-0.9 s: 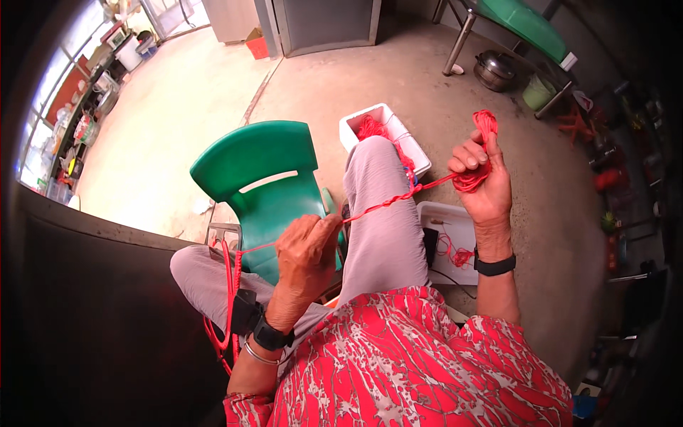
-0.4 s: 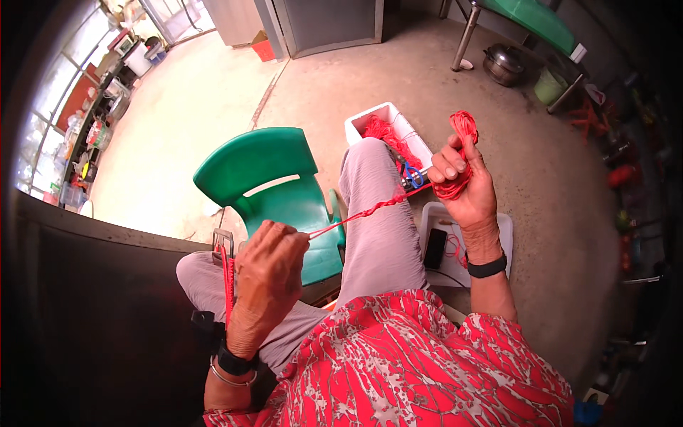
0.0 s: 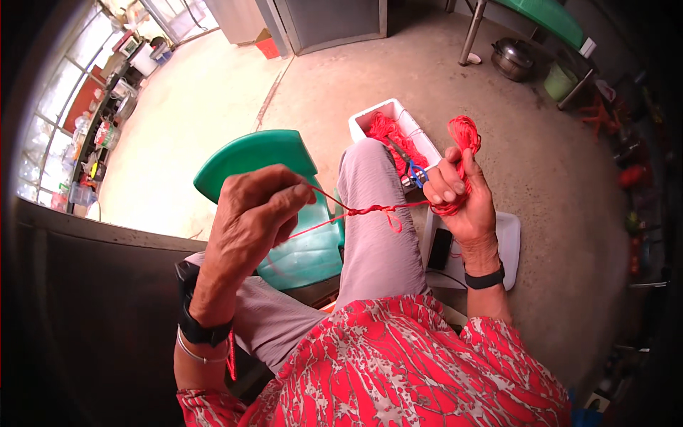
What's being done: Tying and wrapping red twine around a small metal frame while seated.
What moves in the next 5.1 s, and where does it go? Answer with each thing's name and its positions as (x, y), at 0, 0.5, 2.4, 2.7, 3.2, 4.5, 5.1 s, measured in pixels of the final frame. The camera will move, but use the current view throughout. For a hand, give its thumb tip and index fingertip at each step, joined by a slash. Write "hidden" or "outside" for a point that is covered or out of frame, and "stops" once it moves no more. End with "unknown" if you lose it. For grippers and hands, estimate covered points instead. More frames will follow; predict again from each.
bundle of red twine: (457, 168) (463, 173) (371, 212) (377, 211) (381, 211) (385, 215) (372, 223)
left hand: (302, 190)/(304, 203) (341, 210)/(353, 195) (331, 227)/(335, 225) (339, 236)/(341, 235) (345, 232)/(346, 236) (351, 237)/(349, 238) (339, 224)/(342, 230)
right hand: (476, 149)/(454, 157) (477, 154)/(457, 163) (354, 234)/(349, 237) (361, 237)/(359, 237) (360, 243)/(362, 234) (373, 231)/(373, 237) (365, 250)/(368, 250)

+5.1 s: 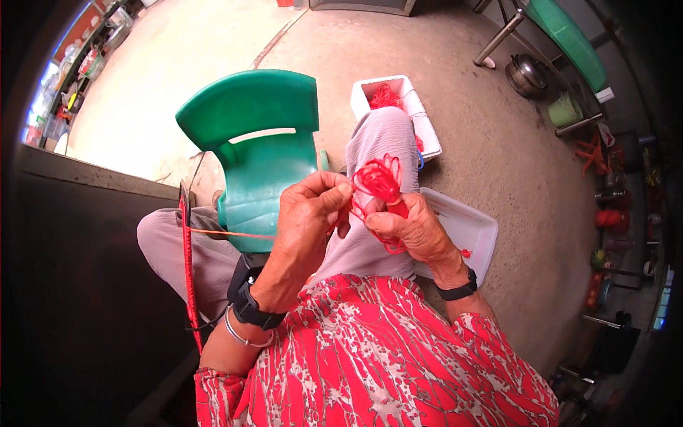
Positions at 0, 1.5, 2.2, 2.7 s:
bundle of red twine: (386, 193) (401, 187) (412, 185) (413, 181)
left hand: (350, 186)/(351, 194) (378, 198)/(375, 203) (339, 170)/(341, 184) (385, 213)/(373, 204)
right hand: (373, 221)/(372, 221) (394, 201)/(385, 202) (400, 198)/(398, 206) (406, 192)/(398, 192)

